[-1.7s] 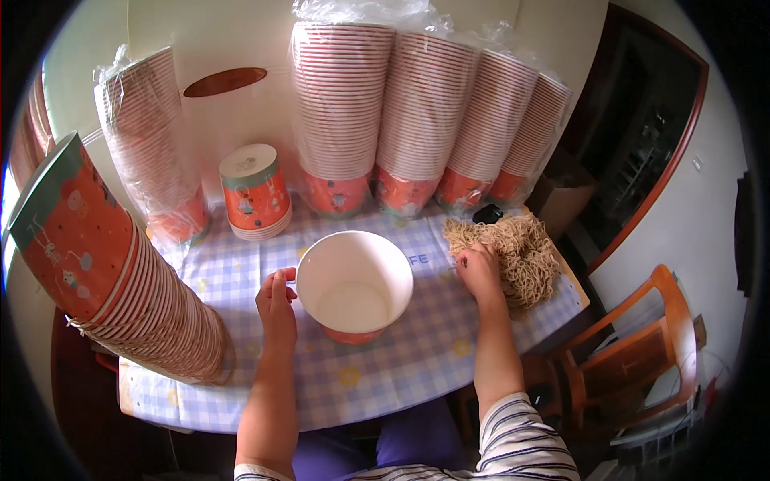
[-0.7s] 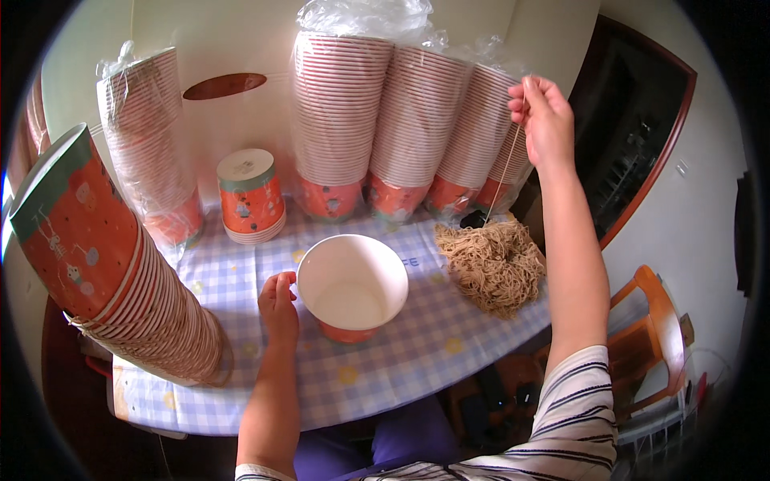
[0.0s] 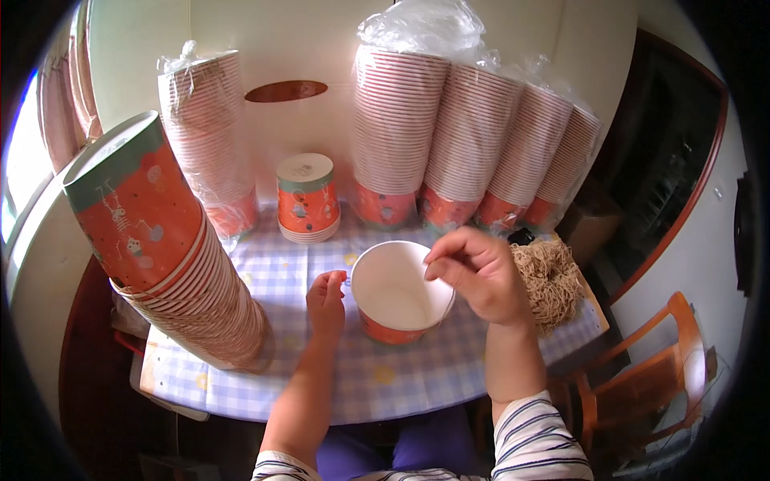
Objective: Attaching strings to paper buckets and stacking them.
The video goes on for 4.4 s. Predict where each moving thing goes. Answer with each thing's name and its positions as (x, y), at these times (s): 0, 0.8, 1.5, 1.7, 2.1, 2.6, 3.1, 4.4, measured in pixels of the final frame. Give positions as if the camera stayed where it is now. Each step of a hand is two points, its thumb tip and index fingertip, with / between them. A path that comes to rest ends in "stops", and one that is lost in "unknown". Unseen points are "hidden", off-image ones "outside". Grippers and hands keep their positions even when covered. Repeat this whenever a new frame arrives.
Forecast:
piece of tan twine: (428, 289) (422, 272) (416, 278) (415, 277) (417, 277) (413, 282) (417, 275) (414, 286)
left hand: (334, 273)/(345, 274) (418, 270)/(416, 272) (408, 281)/(410, 281) (408, 283)/(408, 279) (411, 285)/(411, 281) (402, 285)/(404, 280) (404, 279)/(409, 273) (399, 287)/(408, 279)
right hand: (437, 265)/(432, 259) (433, 273)/(434, 263) (428, 282)/(430, 270) (427, 280)/(429, 269) (426, 283)/(428, 272) (422, 287)/(427, 276) (426, 281)/(430, 271) (422, 296)/(427, 280)

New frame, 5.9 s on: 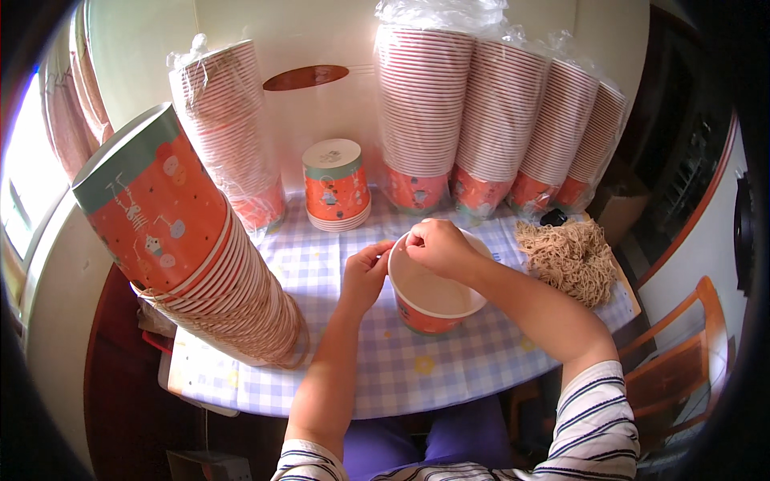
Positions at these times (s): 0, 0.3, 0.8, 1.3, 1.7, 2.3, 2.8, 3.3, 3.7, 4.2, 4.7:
orange paper bucket with white inside: (438, 284) (437, 283) (438, 283) (439, 287) (459, 297) (435, 252) (448, 252) (448, 247) stops
piece of tan twine: (401, 248) (399, 246) (401, 244) (395, 263) (414, 336) (428, 296) (424, 302) (428, 297) (431, 299) stops
left hand: (389, 251)/(394, 244) (390, 252)/(397, 244) (392, 251)/(397, 244) (384, 262)/(386, 265) (381, 292)/(385, 297) (399, 307)/(403, 309) (413, 315)/(418, 316) (423, 318)/(427, 320) (428, 317)/(429, 317) (424, 316)/(423, 300) (426, 319)/(435, 288)
right hand: (412, 247)/(415, 248) (409, 245)/(412, 246) (410, 245)/(413, 247) (408, 262)/(410, 258) (433, 359)/(436, 346) (419, 323)/(419, 315) (425, 342)/(421, 337) (437, 317)/(439, 310) (433, 315)/(436, 308) (437, 311)/(438, 305) (433, 320)/(434, 317)

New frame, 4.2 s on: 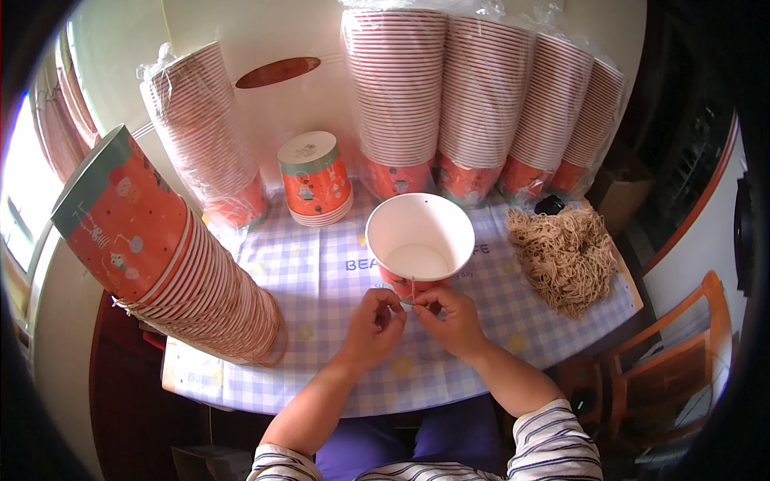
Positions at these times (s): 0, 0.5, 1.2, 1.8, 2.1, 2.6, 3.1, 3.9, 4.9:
right hand: (416, 310)/(418, 303) (413, 319)/(414, 316) (421, 306)/(422, 298) (420, 305)/(420, 295) (418, 309)/(413, 299) (417, 302)/(411, 297) (421, 299)/(413, 296) stops

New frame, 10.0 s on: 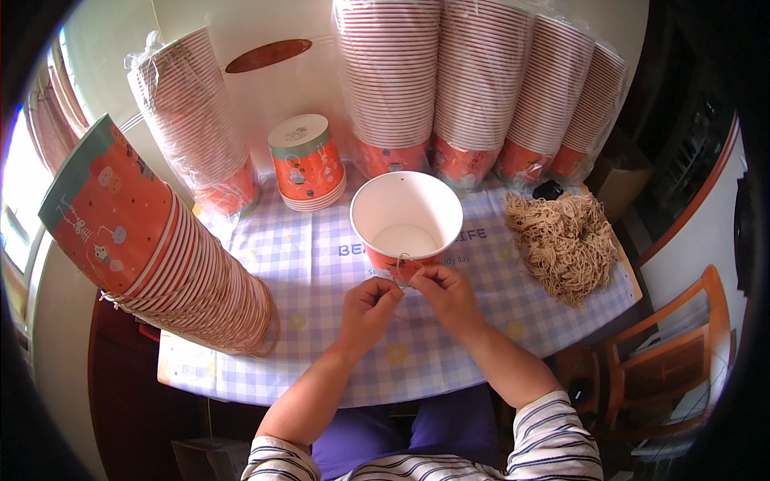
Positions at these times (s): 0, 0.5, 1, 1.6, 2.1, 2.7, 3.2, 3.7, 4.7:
piece of tan twine: (403, 271) (402, 272) (411, 273) (411, 271) (416, 265) (417, 257) (415, 259) (415, 259) (412, 265)
left hand: (397, 292)/(400, 293) (400, 292)/(403, 292) (406, 299)/(409, 299) (403, 299)/(403, 302) (413, 315)/(412, 318) (419, 330)/(419, 329) (420, 330)/(419, 330) (402, 265)/(404, 244) (410, 262)/(407, 255)
right hand: (417, 279)/(413, 278) (416, 278)/(414, 280) (420, 271)/(414, 274) (405, 292)/(402, 291) (416, 277)/(412, 276) (414, 260)/(412, 265) (413, 266)/(405, 273) (423, 261)/(418, 266) (416, 264)/(413, 268)

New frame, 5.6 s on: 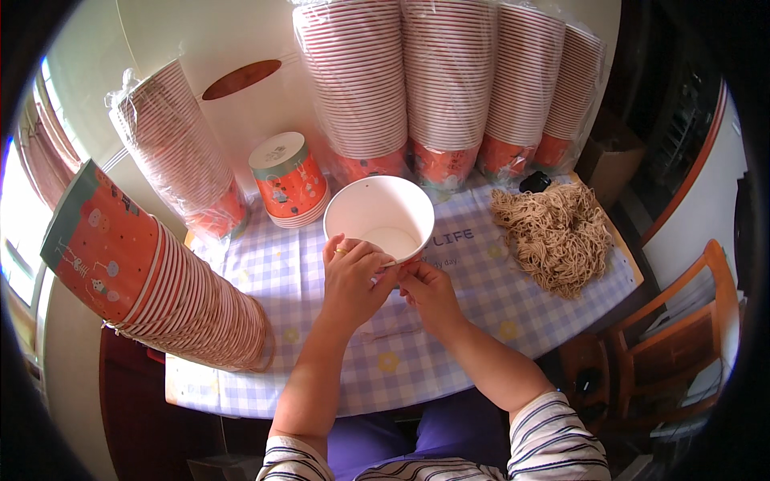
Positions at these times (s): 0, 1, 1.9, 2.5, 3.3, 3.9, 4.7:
orange paper bucket with white inside: (379, 228) (380, 233) (401, 231) stops
piece of tan twine: (397, 273) (414, 252) (459, 244) (436, 263) (401, 290) (384, 312) (384, 310)
left hand: (392, 267)/(389, 264) (402, 332)/(410, 327) (344, 297)/(352, 310) (384, 308)/(392, 321) (380, 316)/(389, 320) (382, 315)/(388, 325) (382, 313)/(386, 315)
right hand: (399, 273)/(397, 276) (453, 241)/(442, 253) (465, 234)/(459, 240) (379, 330)/(371, 307) (406, 294)/(405, 286) (388, 324)/(379, 309) (392, 315)/(389, 306)

